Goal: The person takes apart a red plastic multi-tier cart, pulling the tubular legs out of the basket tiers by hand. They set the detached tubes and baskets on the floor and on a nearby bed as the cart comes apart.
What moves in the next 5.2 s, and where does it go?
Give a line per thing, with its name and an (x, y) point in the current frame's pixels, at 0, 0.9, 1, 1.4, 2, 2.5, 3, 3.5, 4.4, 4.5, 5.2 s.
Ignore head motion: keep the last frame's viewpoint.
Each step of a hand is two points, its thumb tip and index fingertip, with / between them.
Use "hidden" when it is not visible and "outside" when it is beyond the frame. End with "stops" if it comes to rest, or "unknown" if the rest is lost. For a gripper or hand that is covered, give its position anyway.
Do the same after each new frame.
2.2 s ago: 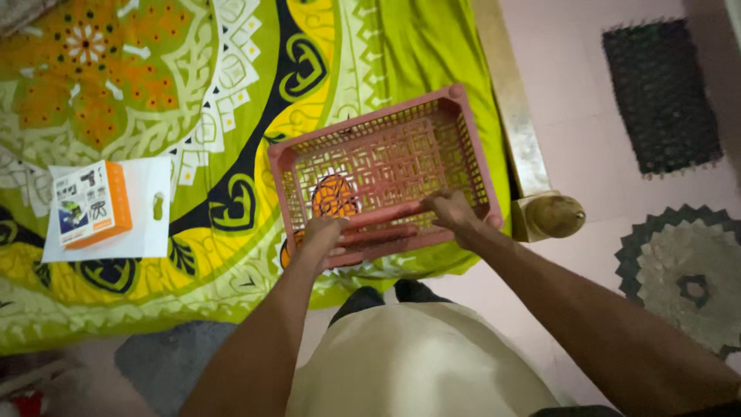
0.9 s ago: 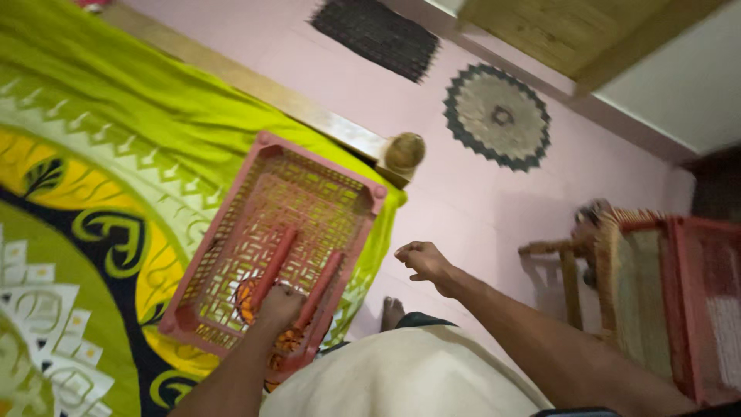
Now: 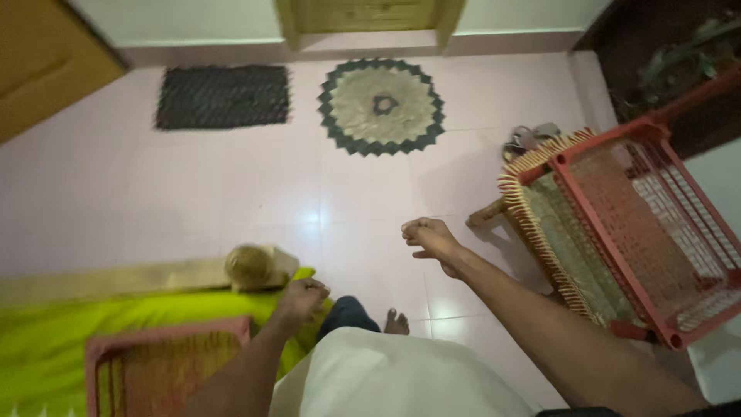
red plastic tube: (698, 96) (698, 96) (698, 96) (698, 96) (694, 122) (692, 112) (716, 98) (716, 98) (725, 87) (727, 83) (735, 76)
left hand: (326, 290)/(325, 292) (501, 125)/(498, 130) (511, 125)/(508, 128) (596, 148)/(620, 142) (615, 164)/(634, 173) (633, 154)/(620, 162) (644, 170)/(660, 178) (648, 172)/(663, 180) (643, 160)/(648, 169) (644, 150)/(652, 163) (658, 145)/(673, 159)
right hand: (405, 228)/(404, 231) (622, 141)/(625, 148) (637, 135)/(645, 144) (664, 129)/(695, 158) (669, 140)/(668, 162) (674, 128)/(679, 144) (726, 146)/(740, 150) outside/(740, 148) outside/(739, 132) outside/(735, 135) outside

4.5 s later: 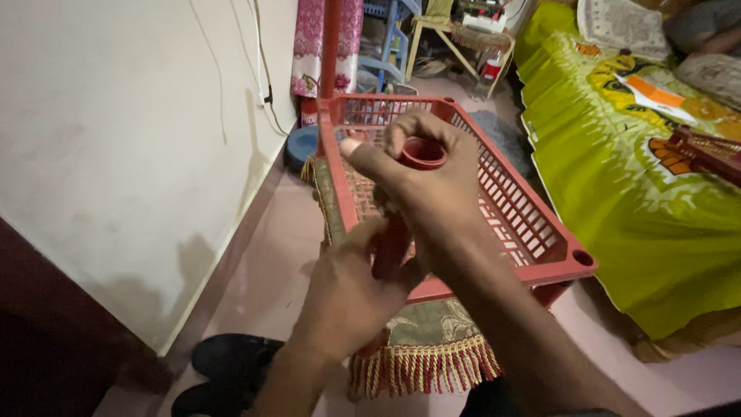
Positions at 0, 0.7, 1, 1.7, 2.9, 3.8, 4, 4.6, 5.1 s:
red plastic tube: (398, 226) (409, 214) stops
left hand: (419, 266)/(399, 248) (403, 260)/(401, 221) (407, 265)/(406, 222) (391, 225)/(385, 169) (433, 221)/(436, 170) (430, 213)/(408, 161) (434, 217)/(411, 159) (434, 224)/(425, 155) (423, 232)/(424, 179)
right hand: (350, 150)/(395, 157) (372, 136)/(400, 142) (353, 138)/(396, 159) (464, 137)/(401, 141) (353, 280)/(354, 263) (364, 240)/(367, 226) (366, 230)/(352, 227) (355, 256)/(364, 259) (349, 278)/(365, 270)

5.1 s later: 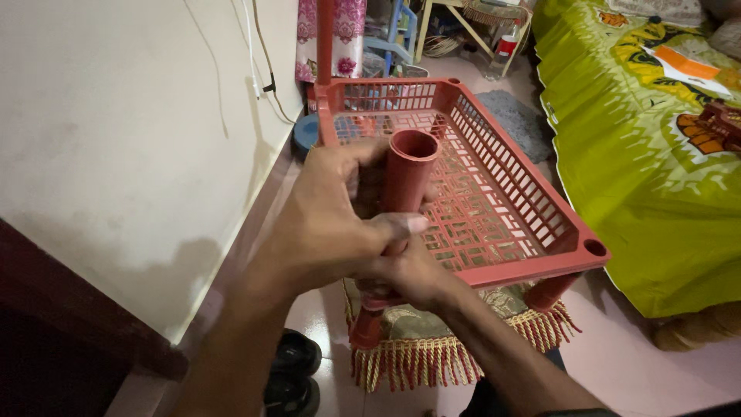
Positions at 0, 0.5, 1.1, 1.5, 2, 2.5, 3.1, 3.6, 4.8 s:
red plastic tube: (399, 208) (399, 193) (343, 139) (381, 174) (407, 194) (517, 85) outside outside outside
left hand: (419, 225)/(422, 168) (448, 203)/(415, 144) (383, 123)/(321, 84) (314, 168)/(306, 159) (336, 198)/(334, 196) (429, 68)/(408, 85) (668, 6)/(614, 38) outside outside
right hand: (349, 270)/(366, 262) (357, 257)/(359, 250) (348, 233)/(372, 235) (449, 168)/(448, 158) (466, 179)/(465, 183) (572, 102)/(542, 106) outside outside outside

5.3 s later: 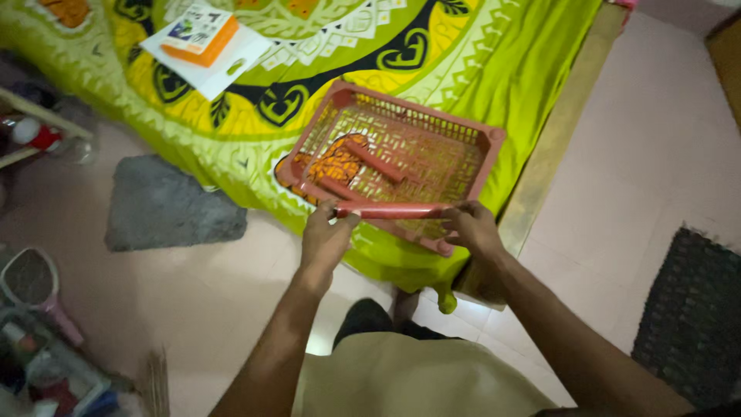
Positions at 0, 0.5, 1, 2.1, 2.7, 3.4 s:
red plastic tube: (396, 211) (387, 196) (385, 169) (369, 161) hidden hidden
left hand: (356, 216)/(352, 209) (357, 193)/(353, 191) (365, 167)/(353, 152) (394, 255)/(392, 249) outside outside
right hand: (448, 210)/(450, 210) (433, 205)/(439, 207) (436, 208)/(446, 213) (446, 310)/(441, 308) outside outside

